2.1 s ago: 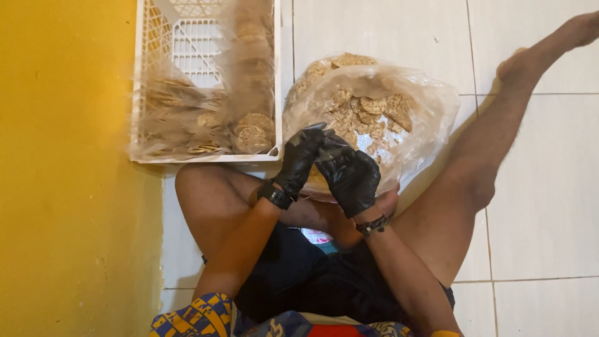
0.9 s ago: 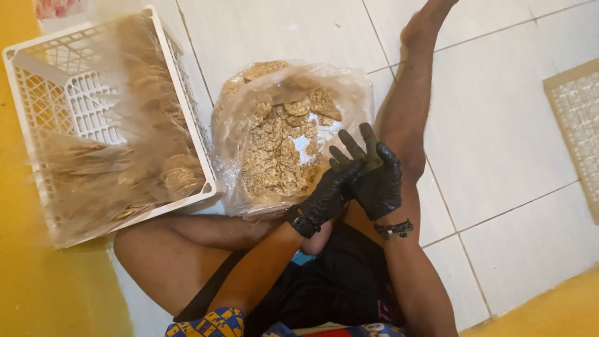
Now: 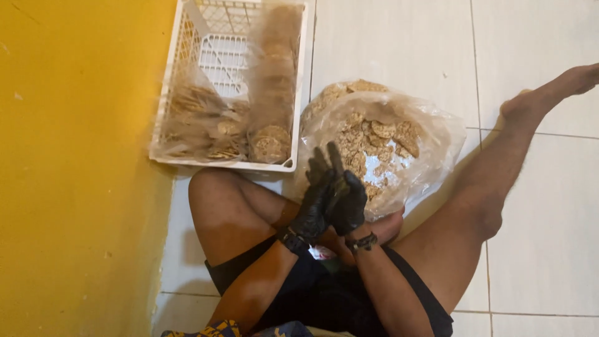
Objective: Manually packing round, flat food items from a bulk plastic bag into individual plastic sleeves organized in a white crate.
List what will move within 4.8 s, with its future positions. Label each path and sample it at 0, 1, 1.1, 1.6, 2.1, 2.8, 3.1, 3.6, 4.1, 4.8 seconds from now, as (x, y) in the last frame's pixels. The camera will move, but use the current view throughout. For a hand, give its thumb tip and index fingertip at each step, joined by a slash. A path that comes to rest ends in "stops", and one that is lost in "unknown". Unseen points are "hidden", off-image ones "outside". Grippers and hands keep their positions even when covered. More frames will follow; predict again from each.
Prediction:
clear plastic sleeve: (333, 178) (314, 179) (312, 187) (328, 182) (342, 157) (332, 162) (336, 162) (333, 148) (334, 143) (347, 145)
round tempeh chip: hidden hidden hidden hidden hidden hidden hidden hidden (381, 178) (359, 158)
left hand: (329, 172)/(332, 170) (290, 145)/(314, 145) (291, 149)/(312, 144) (307, 147)/(317, 132) (315, 128)/(319, 130) (308, 136)/(323, 134) (303, 134)/(321, 130) (305, 117)/(313, 111) (309, 121)/(305, 107) (329, 129)/(338, 126)
right hand: (348, 157)/(326, 147) (401, 145)/(397, 140) (385, 139)/(384, 134) (345, 178)/(333, 162) (358, 179)/(369, 147) (375, 151)/(381, 138) (347, 169)/(353, 160) (359, 179)/(357, 177) (398, 172)/(398, 167) (390, 162)/(380, 156)

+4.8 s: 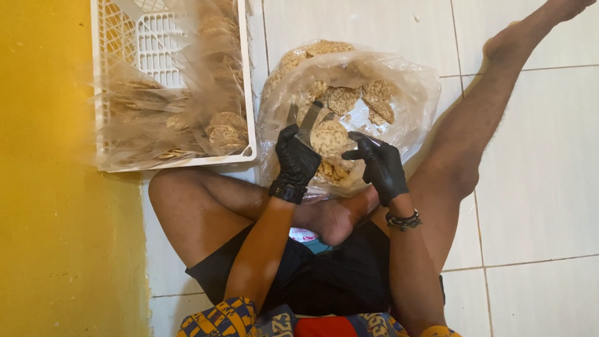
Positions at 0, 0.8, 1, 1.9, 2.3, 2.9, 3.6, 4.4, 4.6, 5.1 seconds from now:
clear plastic sleeve: (314, 126) (318, 142) (306, 137) (307, 139) (302, 136) (304, 127) (312, 129) stops
round tempeh chip: (329, 139) (299, 127) (284, 119) (283, 119) (279, 115) (287, 111) (292, 115) (298, 114) stops
round tempeh chip: hidden hidden hidden hidden (397, 130) (339, 137) (343, 137) (325, 143) (319, 141) (317, 141)
left hand: (290, 113)/(300, 107) (289, 134)/(309, 129) (272, 126)/(298, 120) (273, 129)/(294, 119) (266, 128)/(288, 116) (291, 126)/(295, 124) (303, 133)/(312, 119) (316, 134)/(307, 124) (313, 135)/(310, 129) (320, 157)/(305, 124)
right hand: (363, 139)/(353, 133) (361, 146)/(352, 138) (394, 127)/(381, 120) (314, 144)/(323, 139) (399, 135)/(401, 133) (365, 143)/(352, 141) (347, 142)/(357, 124) (345, 144)/(344, 131) (344, 148)/(337, 131) (343, 151)/(334, 134)

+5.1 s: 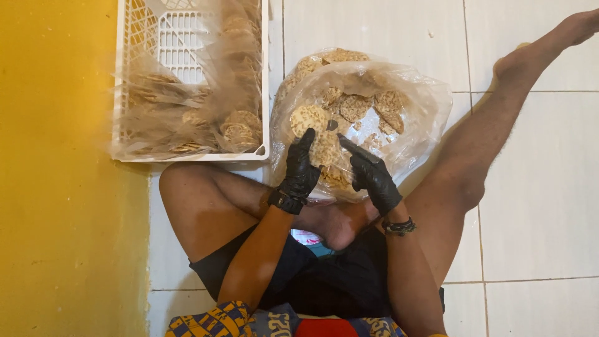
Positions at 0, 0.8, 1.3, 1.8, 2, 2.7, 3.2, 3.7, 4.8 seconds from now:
clear plastic sleeve: (320, 139) (327, 141) (326, 142) (314, 143) (314, 144) (313, 143) (313, 135) (308, 134) (313, 138)
round tempeh chip: (308, 121) (314, 116) (320, 119) (302, 120) (292, 120) (293, 125) (291, 119) (286, 117) (295, 121)
round tempeh chip: (324, 147) (313, 131) (309, 131) (295, 131) (287, 131) (289, 134) (289, 128) (284, 127) (291, 130)
left hand: (325, 163)/(314, 130) (325, 138)/(325, 124) (326, 149)/(327, 134) (290, 129)/(301, 129) (276, 127)/(304, 129) (279, 131)/(304, 131) (289, 118)/(297, 120) (275, 121)/(305, 123) (290, 130)/(309, 134)
right hand: (352, 157)/(343, 141) (345, 163)/(342, 148) (341, 164)/(343, 151) (363, 156)/(350, 146) (376, 151)/(371, 137) (384, 141)/(383, 117) (319, 137)/(332, 116) (334, 142)/(344, 135) (374, 148)/(385, 131)

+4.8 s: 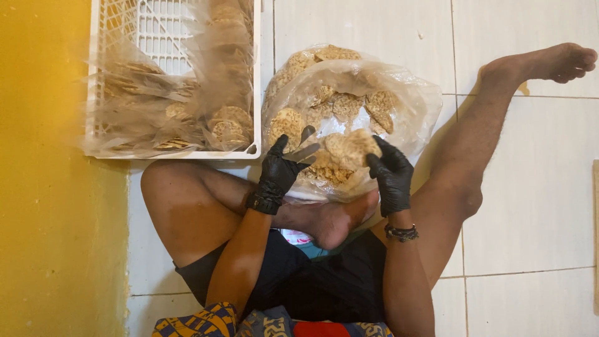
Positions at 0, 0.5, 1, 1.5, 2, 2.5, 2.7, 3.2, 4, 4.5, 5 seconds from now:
clear plastic sleeve: (305, 142) (312, 143) (317, 146) (311, 143) (313, 140) (315, 143) (315, 145) (313, 149) (312, 154) stops
round tempeh chip: (286, 124) (296, 125) (300, 126) (292, 125) (300, 113) (304, 115) (303, 117) (303, 126) hidden hidden hidden
round tempeh chip: (282, 133) (292, 135) (295, 135) (288, 134) (292, 123) (295, 126) (294, 129) hidden hidden hidden hidden
round tempeh chip: (358, 148) (331, 144) (333, 153) (328, 154) (328, 153) (327, 157) (326, 159) (315, 155) (302, 139) stops
left hand: (282, 133)/(300, 137) (292, 141)/(306, 146) (299, 137)/(310, 137) (294, 136)/(307, 134) (291, 135)/(301, 134) (298, 136)/(304, 136) (297, 144)/(305, 142) (303, 145)/(311, 145) (305, 155)/(312, 148) (323, 176)/(314, 145) (292, 156)/(293, 141)
right hand: (368, 155)/(379, 138) (364, 154)/(360, 134) (350, 159)/(355, 147) (349, 163)/(350, 156) (350, 164)/(348, 147) (344, 166)/(349, 158) (344, 168)/(352, 151) (344, 174)/(340, 153) (327, 176)/(329, 158) (324, 178)/(320, 169) (323, 181)/(323, 164)

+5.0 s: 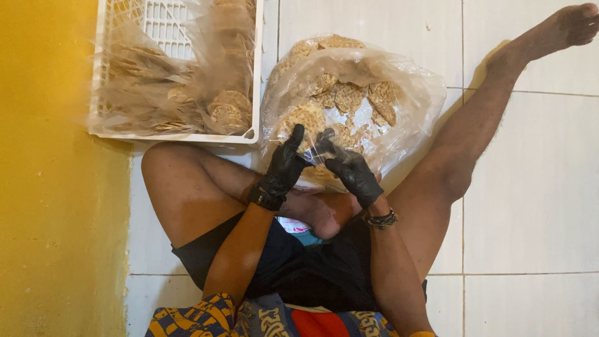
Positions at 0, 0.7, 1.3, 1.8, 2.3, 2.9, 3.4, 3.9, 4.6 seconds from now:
round tempeh chip: (302, 123) (291, 116) (292, 118) (288, 118) (284, 118) (281, 115) (284, 118) stops
left hand: (295, 138)/(296, 125) (287, 119)/(301, 117) (287, 121)/(298, 115) (277, 119)/(293, 115) (274, 118)/(293, 115) (269, 115)/(295, 115) (273, 120)/(294, 115) (277, 122)/(294, 121) (280, 127)/(293, 121)
right hand: (324, 160)/(325, 144) (343, 148)/(351, 125) (350, 154)/(358, 118) (353, 136)/(362, 119) (341, 144)/(350, 132) (349, 144)/(356, 133) (315, 157)/(334, 140) (342, 143)/(348, 138) (367, 141)/(378, 127)

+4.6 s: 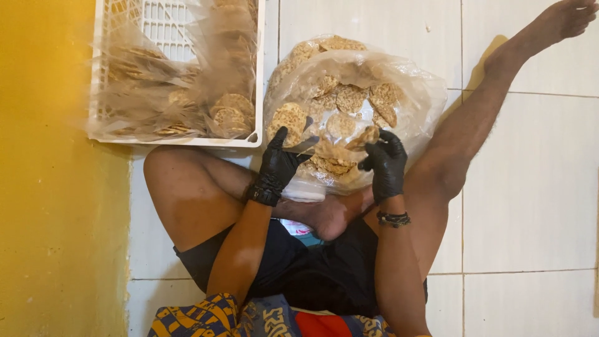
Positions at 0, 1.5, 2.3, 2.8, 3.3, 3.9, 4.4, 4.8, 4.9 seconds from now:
round tempeh chip: (287, 124) (300, 127) (297, 127) (303, 128) (299, 125) (301, 130) (300, 132) (289, 127) (289, 127)
broken tempeh chip pieces: (363, 139) (331, 134) (328, 130) (323, 131) (316, 124) (315, 126) (308, 127) (294, 120) (293, 119)
left hand: (281, 130)/(293, 124) (296, 135)/(303, 134) (295, 135)/(302, 132) (302, 145)/(310, 139) (302, 144)/(302, 133) (301, 149)/(305, 143) (309, 158)/(305, 144) (288, 133)/(293, 128) (288, 129)/(295, 125)
right hand: (368, 144)/(379, 131) (341, 149)/(348, 141) (347, 153)/(350, 132) (364, 148)/(352, 135) (338, 151)/(341, 140) (337, 148)/(340, 137) (334, 146)/(330, 136) (352, 142)/(363, 121) (355, 140)/(366, 121)

